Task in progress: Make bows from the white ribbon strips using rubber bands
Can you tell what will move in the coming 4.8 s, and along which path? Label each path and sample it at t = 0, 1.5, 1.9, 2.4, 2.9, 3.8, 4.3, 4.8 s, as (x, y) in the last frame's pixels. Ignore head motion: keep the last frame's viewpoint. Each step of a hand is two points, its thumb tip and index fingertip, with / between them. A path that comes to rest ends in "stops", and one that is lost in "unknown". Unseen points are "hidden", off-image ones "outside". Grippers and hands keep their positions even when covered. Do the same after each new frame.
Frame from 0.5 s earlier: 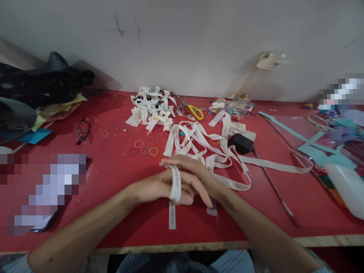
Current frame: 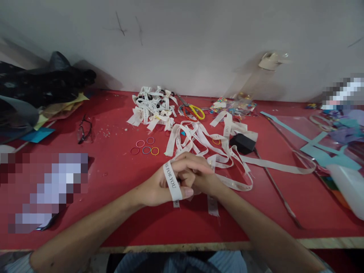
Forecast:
white printed ribbon strip: (172, 181) (170, 155) (172, 155) (179, 177) (154, 148) (170, 156) (178, 169) (165, 160)
left hand: (197, 195)/(213, 174) (177, 146)/(182, 142) (178, 153)/(184, 154) (192, 198)/(202, 196) (162, 126)/(185, 151) (183, 150)/(192, 166) (192, 173)/(201, 189) (183, 162)/(197, 159)
right hand: (178, 171)/(176, 170) (178, 175)/(169, 179) (185, 173)/(170, 177) (185, 162)/(172, 161) (174, 164)/(174, 169) (198, 150)/(187, 147) (181, 158)/(177, 159) (183, 156)/(180, 158)

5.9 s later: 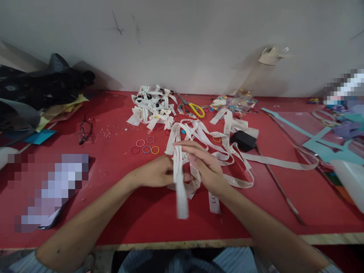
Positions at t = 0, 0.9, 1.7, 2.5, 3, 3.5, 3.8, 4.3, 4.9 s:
white printed ribbon strip: (179, 168) (173, 171) (172, 153) (166, 151) (164, 153) (162, 152) (160, 154) (162, 155) (165, 153)
left hand: (189, 179)/(186, 184) (192, 175)/(198, 192) (182, 144)/(188, 149) (173, 137)/(180, 134) (164, 131)/(176, 131) (156, 128)/(170, 126) (159, 128)/(174, 135) (168, 136)/(175, 151) (176, 145)/(181, 135)
right hand: (187, 156)/(175, 149) (180, 160)/(172, 159) (175, 165)/(175, 167) (169, 167)/(175, 168) (167, 171)/(170, 175) (169, 169)/(175, 174) (171, 169)/(177, 174) (172, 183)/(181, 188) (173, 174)/(173, 171)

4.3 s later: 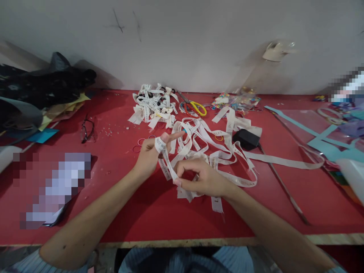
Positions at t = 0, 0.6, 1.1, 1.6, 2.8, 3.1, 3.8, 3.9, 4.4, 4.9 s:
white printed ribbon strip: (164, 154) (167, 151) (166, 151) (170, 152) (168, 151) (168, 152) (173, 158) (173, 158) (171, 159) (169, 150)
left hand: (171, 134)/(178, 149) (179, 143)/(183, 133) (173, 139)/(179, 132) (182, 145)/(187, 138) (177, 139)/(186, 136) (176, 140)/(185, 134) (181, 154)/(192, 151) (183, 156)/(191, 157) (189, 163)/(189, 169) (182, 141)/(183, 148)
right hand: (175, 182)/(183, 186) (175, 173)/(175, 170) (177, 169)/(179, 171) (182, 166)/(174, 150) (176, 173)/(167, 146) (176, 173)/(168, 154) (178, 179)/(169, 152) (179, 181)/(169, 150) (178, 176)/(168, 152) (177, 181)/(164, 155)

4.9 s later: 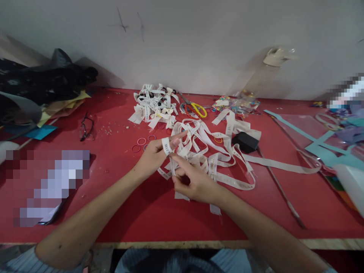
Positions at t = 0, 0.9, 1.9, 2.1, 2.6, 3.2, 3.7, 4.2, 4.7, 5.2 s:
white printed ribbon strip: (169, 151) (164, 152) (166, 153) (164, 153) (161, 151) (157, 150) (161, 152) (163, 160) (167, 157) (174, 157)
left hand: (183, 142)/(184, 149) (175, 138)/(179, 136) (179, 142)/(180, 154) (175, 139)/(180, 142) (174, 138)/(177, 142) (168, 137)/(173, 134) (171, 143)/(176, 134) (172, 151)/(179, 131) (175, 152)/(186, 141) (182, 157)/(191, 144)
right hand: (176, 182)/(164, 156) (174, 171)/(166, 167) (175, 178)/(165, 175) (178, 173)/(168, 171) (169, 176)/(163, 173) (167, 189)/(162, 179) (184, 163)/(182, 170) (190, 163)/(182, 183) (181, 163)/(177, 169) (172, 172)/(174, 171)

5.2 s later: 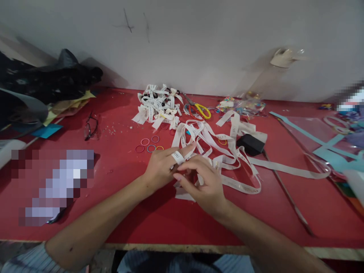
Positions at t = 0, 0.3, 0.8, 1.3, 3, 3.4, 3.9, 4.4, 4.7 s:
white printed ribbon strip: (178, 159) (183, 159) (182, 163) (182, 163) (189, 166) stops
left hand: (186, 159)/(196, 146) (184, 159)/(199, 144) (183, 160)/(187, 163) (181, 160)/(186, 163) (180, 163)/(184, 166) (181, 166)/(182, 169) (181, 167)/(183, 172) (186, 166)/(181, 171) (188, 165)/(182, 170)
right hand: (176, 174)/(178, 173) (179, 172)/(177, 174) (190, 165)/(188, 161) (185, 164)/(187, 168) (195, 161)/(198, 164) (196, 155)/(194, 153) stops

